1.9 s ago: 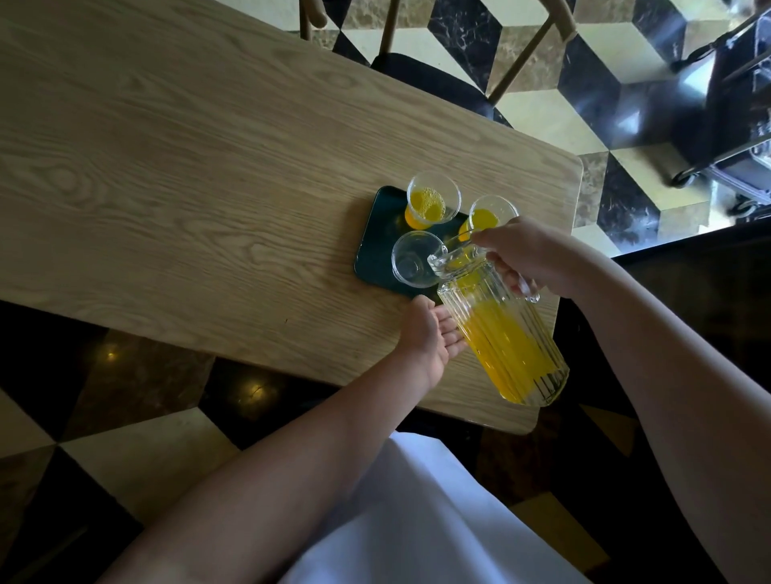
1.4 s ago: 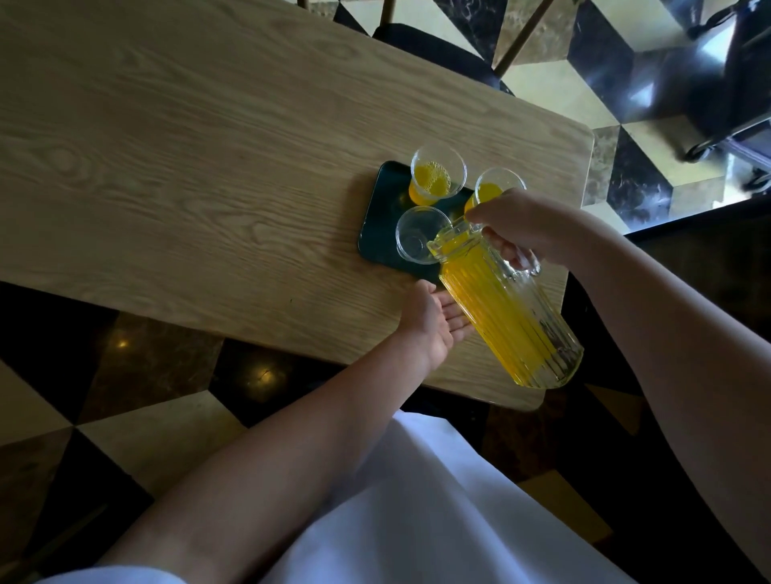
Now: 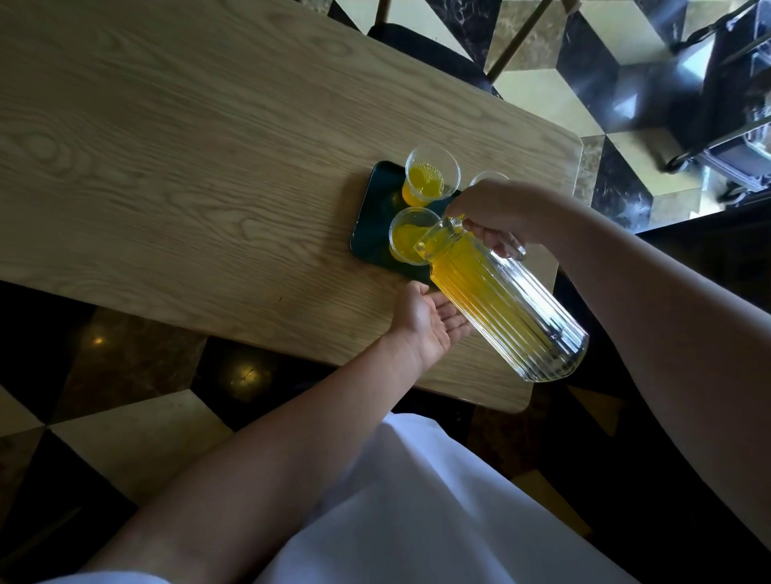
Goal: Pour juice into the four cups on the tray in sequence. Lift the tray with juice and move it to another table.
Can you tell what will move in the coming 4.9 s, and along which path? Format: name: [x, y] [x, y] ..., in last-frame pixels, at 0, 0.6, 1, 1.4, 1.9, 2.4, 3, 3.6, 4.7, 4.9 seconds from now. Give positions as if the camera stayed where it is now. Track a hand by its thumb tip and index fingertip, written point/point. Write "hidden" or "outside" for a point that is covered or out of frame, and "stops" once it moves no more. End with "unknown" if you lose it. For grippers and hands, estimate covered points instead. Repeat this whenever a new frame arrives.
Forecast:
ribbed clear glass pitcher: [502, 301] [514, 302] [512, 301] [514, 298] [517, 296] [512, 291] [501, 298] [334, 133] [244, 103] [243, 98]
left hand: [429, 289]/[458, 298] [434, 290]/[450, 302] [434, 290]/[457, 300] [435, 288]/[462, 297] [434, 289]/[468, 296] [429, 286]/[469, 291] [433, 275]/[439, 282] [264, 145]/[296, 152] [180, 100]/[212, 114] [186, 101]/[208, 108]
right hand: [451, 213]/[470, 232] [452, 215]/[473, 222] [447, 213]/[466, 222] [447, 211]/[466, 222] [443, 210]/[465, 223] [436, 201]/[447, 214] [479, 181]/[503, 210] outside/[373, 75] [298, 46]/[285, 97] [297, 45]/[288, 92]

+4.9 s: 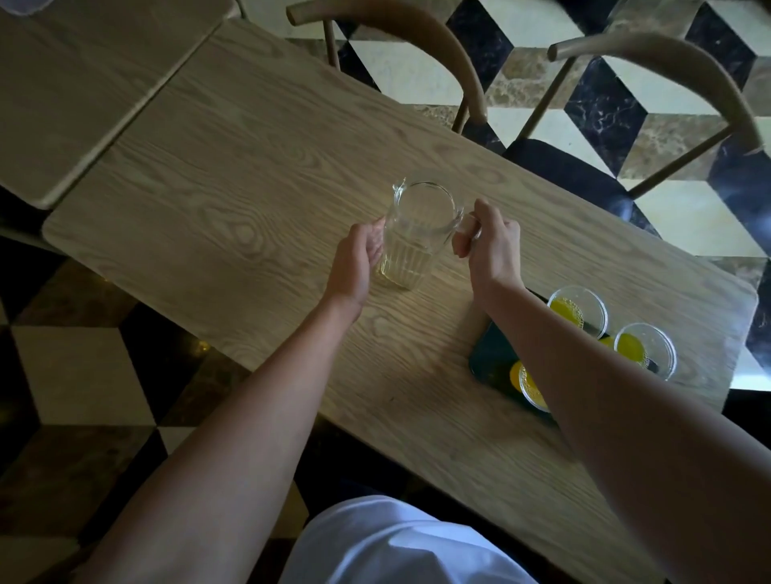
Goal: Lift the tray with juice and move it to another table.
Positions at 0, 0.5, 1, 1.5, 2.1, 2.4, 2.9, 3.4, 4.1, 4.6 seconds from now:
dark green tray: [512, 359] [512, 359] [512, 359] [512, 359] [600, 380] [596, 378] [601, 383] [645, 399] outside outside
clear plastic cup: [525, 384] [525, 384] [525, 384] [525, 384] [520, 370] [518, 372] [520, 377] [552, 369] [688, 340] outside
clear plastic cup: [575, 313] [575, 313] [575, 313] [575, 313] [569, 315] [568, 315] [568, 319] [604, 309] outside outside
clear plastic cup: [640, 352] [640, 352] [640, 352] [640, 352] [639, 355] [636, 354] [638, 356] [693, 352] outside outside
clear plastic cup: [601, 416] [601, 416] [601, 416] [601, 416] [586, 411] [585, 413] [587, 416] [635, 416] outside outside
left hand: [370, 233]/[381, 233] [362, 207]/[374, 203] [614, 329]/[634, 295] [472, 353]/[480, 336] [495, 329]/[495, 308] [496, 329]/[496, 306] [494, 335]/[494, 314] [517, 327]/[514, 302] [621, 285]/[623, 245] [770, 247]/outside
right hand: [479, 206]/[462, 243] [492, 196]/[471, 228] [746, 397]/[732, 391] [668, 461]/[665, 451] [641, 423]/[648, 402] [634, 426]/[646, 400] [646, 432]/[654, 402] [693, 440]/[705, 407] outside outside

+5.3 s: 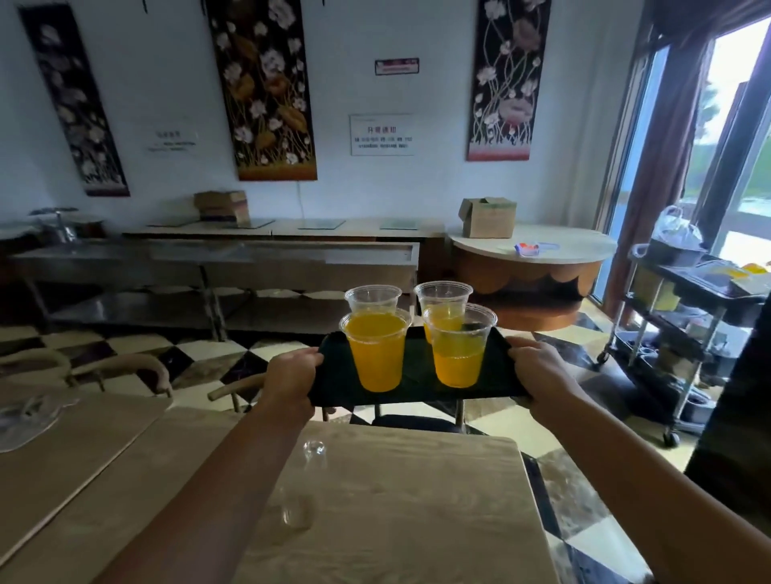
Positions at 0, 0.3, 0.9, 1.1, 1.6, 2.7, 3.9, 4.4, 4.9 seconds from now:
dark green tray: [418, 366] [369, 349] [160, 365] [42, 395] outside outside outside outside outside
clear plastic cup: [377, 349] [328, 331] [103, 348] outside outside outside outside outside outside
clear plastic cup: [373, 301] [324, 278] [90, 273] outside outside outside hidden outside outside
clear plastic cup: [442, 302] [399, 279] [188, 265] [71, 284] outside outside outside outside outside
clear plastic cup: [459, 346] [416, 326] [216, 325] [107, 349] outside outside outside outside outside
left hand: [319, 359]/[330, 352] [263, 349]/[276, 342] outside/[1, 359] outside outside unknown
right hand: [514, 363]/[487, 349] [470, 343]/[445, 327] [293, 333]/[249, 320] [209, 350]/[157, 343] outside outside outside outside outside

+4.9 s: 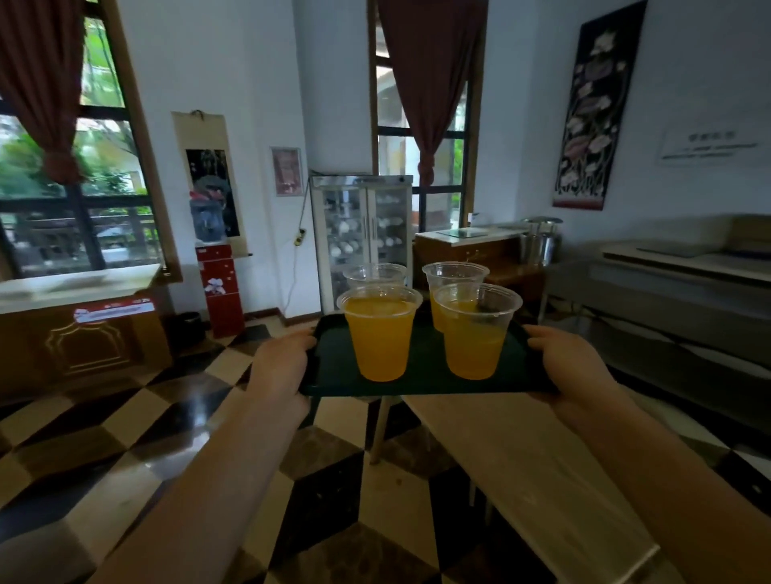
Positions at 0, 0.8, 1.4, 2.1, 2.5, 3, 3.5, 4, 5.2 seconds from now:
dark green tray: [425, 358] [452, 269] [451, 260] [489, 262] [502, 278] [499, 316] [492, 349] [484, 385] [484, 401]
clear plastic cup: [379, 332] [430, 255] [439, 247] [479, 251] [493, 269] [489, 310] [480, 346] [468, 381] [465, 396]
clear plastic cup: [375, 278] [431, 227] [444, 224] [486, 229] [503, 248] [505, 291] [499, 329] [491, 367] [489, 385]
clear plastic cup: [454, 279] [473, 229] [473, 229] [511, 235] [528, 254] [529, 300] [523, 340] [514, 381] [512, 401]
clear plastic cup: [475, 331] [481, 256] [474, 252] [510, 256] [523, 276] [516, 321] [505, 358] [490, 397] [487, 413]
left hand: [311, 340]/[325, 331] [394, 261]/[402, 256] [414, 246]/[420, 243] [457, 248]/[463, 246] [472, 265]/[480, 262] [475, 296]/[481, 295] [469, 330]/[478, 329] [460, 366]/[469, 365] [460, 383]/[465, 381]
right hand: [537, 347]/[509, 327] [514, 265]/[499, 258] [495, 264]/[487, 256] [528, 265]/[520, 256] [544, 285]/[534, 274] [534, 329]/[542, 326] [523, 367]/[533, 365] [511, 405]/[519, 399] [508, 423]/[518, 417]

